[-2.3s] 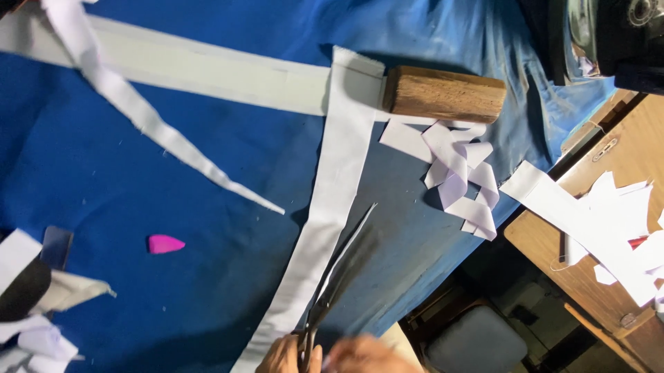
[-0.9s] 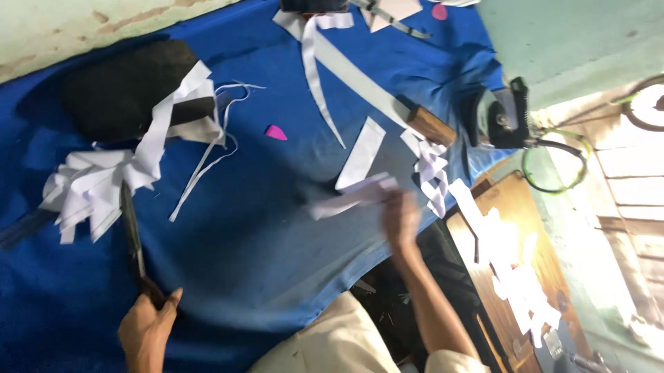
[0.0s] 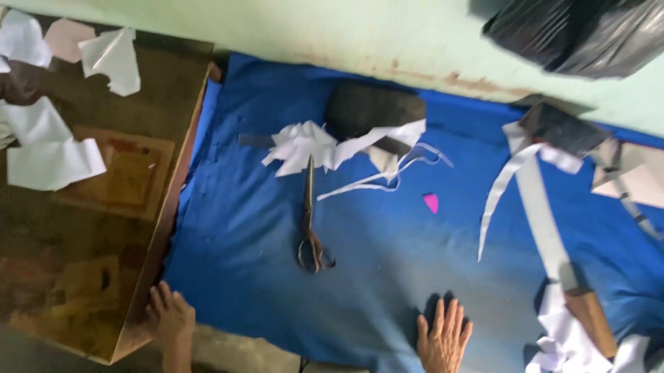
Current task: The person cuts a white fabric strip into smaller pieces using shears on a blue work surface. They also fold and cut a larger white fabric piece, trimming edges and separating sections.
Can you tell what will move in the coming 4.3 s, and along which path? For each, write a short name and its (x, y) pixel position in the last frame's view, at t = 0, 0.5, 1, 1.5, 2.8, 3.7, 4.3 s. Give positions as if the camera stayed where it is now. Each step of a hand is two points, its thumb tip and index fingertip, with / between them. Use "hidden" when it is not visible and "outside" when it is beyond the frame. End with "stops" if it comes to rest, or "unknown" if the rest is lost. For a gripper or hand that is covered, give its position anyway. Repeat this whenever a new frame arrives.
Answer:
large metal tailor's shears: (308, 223) (306, 221) (229, 227) (225, 216) stops
bunch of white fabric scraps: (309, 147) (309, 147) (308, 151) (355, 185) (389, 253) outside hidden
clear plastic ruler: (257, 140) (257, 140) (257, 140) (257, 140) (257, 140) (340, 155) (341, 166)
left hand: (172, 287)/(161, 284) (316, 225)/(288, 203) (221, 223)/(212, 209) (222, 211)/(209, 197) (376, 246)/(386, 229) (339, 143)/(337, 139) (347, 166)/(346, 157)
right hand: (420, 318)/(441, 302) (386, 245)/(389, 237) (286, 156)/(311, 133) (343, 169)/(349, 177) (376, 257)/(396, 252) outside (443, 303)/(447, 299)

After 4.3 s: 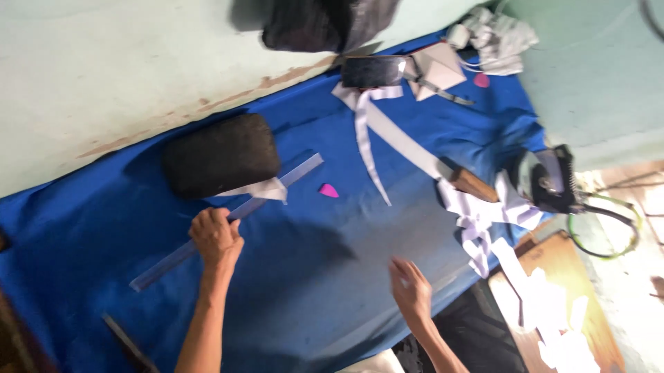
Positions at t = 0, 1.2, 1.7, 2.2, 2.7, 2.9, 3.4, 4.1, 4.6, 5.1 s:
clear plastic ruler: (228, 220) outside outside outside stops
bright pink tailor's chalk: (329, 191) (329, 191) (328, 196) (335, 183) (343, 170) stops
large white fabric piece: outside outside outside outside outside outside outside (321, 249) (338, 263) (343, 283)
left hand: (234, 222)/(227, 217) outside outside outside outside outside outside (278, 266)/(260, 258) (292, 345)/(287, 345) (310, 325)/(297, 312)
right hand: (392, 267)/(392, 261) (426, 332)/(420, 353) (327, 210)/(332, 191) unknown

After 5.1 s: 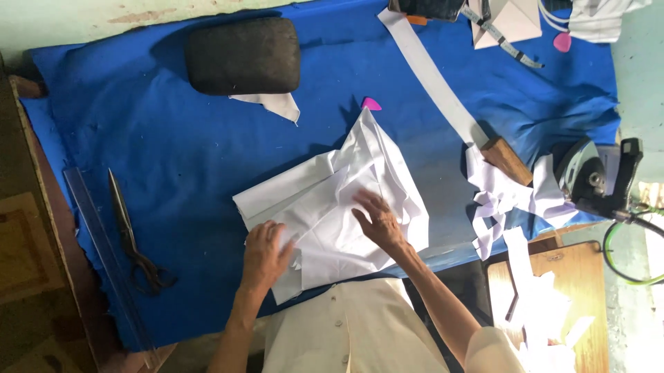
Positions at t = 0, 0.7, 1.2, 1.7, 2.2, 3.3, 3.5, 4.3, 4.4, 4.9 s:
large white fabric piece: (334, 212) (338, 216) (325, 211) (306, 181) (266, 118) (289, 157) (289, 158) (294, 168) (294, 167) (289, 165)
left hand: (292, 243)/(283, 227) (268, 226)/(268, 219) (199, 182)/(205, 179) unknown
right hand: (356, 207)/(356, 194) (341, 201)/(335, 176) (390, 139)/(383, 122) unknown

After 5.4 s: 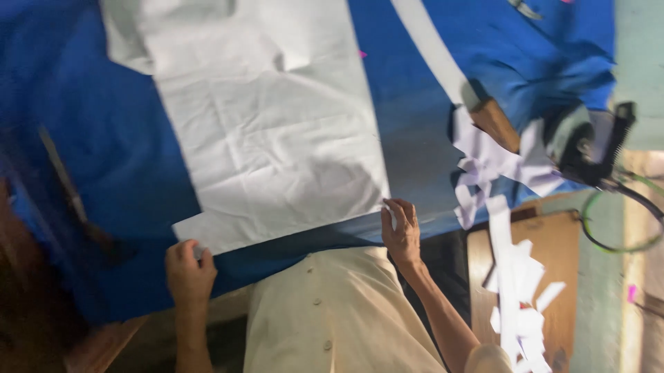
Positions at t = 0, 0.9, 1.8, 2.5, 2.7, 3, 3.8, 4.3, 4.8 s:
large metal tailor's shears: (75, 202) (60, 213) (213, 322) (216, 289) (212, 286) (205, 276) (96, 218) (97, 212) (97, 212)
large white fabric piece: (268, 116) (267, 133) (267, 133) (265, 128) (268, 127) (271, 125) (263, 120) (262, 102) (260, 84)
left hand: (204, 251)/(196, 244) (101, 252)/(78, 247) (234, 358)/(236, 369) (246, 318)/(250, 326) (244, 315)/(245, 331) (241, 303)/(240, 321) (148, 245)/(136, 262) (212, 246)/(211, 238) (216, 225)/(212, 232)
right hand: (384, 211)/(386, 201) (301, 270)/(306, 266) (237, 259)/(233, 265) (228, 247)/(235, 254) (228, 248)/(236, 254) (228, 247)/(235, 254) (332, 223)/(333, 212) (368, 195)/(375, 200) (366, 192)/(368, 188)

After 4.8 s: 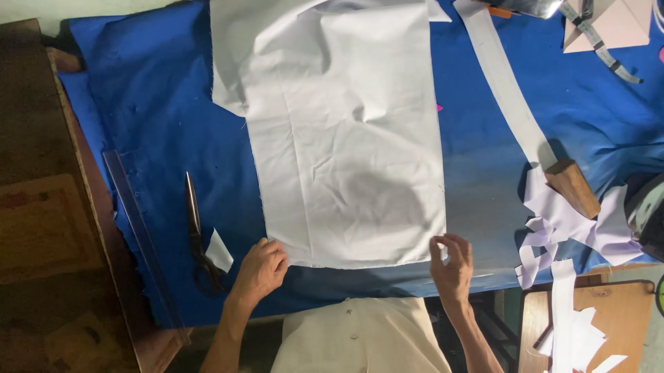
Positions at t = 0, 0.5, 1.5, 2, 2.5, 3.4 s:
large white fabric piece: (337, 130) (334, 129) (331, 129) (342, 154) (336, 164) (337, 148)
left hand: (286, 259)/(282, 265) (291, 244)/(289, 252) (288, 242)/(284, 222) (278, 292)/(282, 287) (273, 244)/(268, 239) (227, 40)/(229, 33)
right hand: (431, 246)/(433, 242) (410, 254)/(410, 249) (417, 271)/(412, 250) (447, 292)/(423, 279) (423, 223)/(434, 228) (440, 40)/(442, 40)

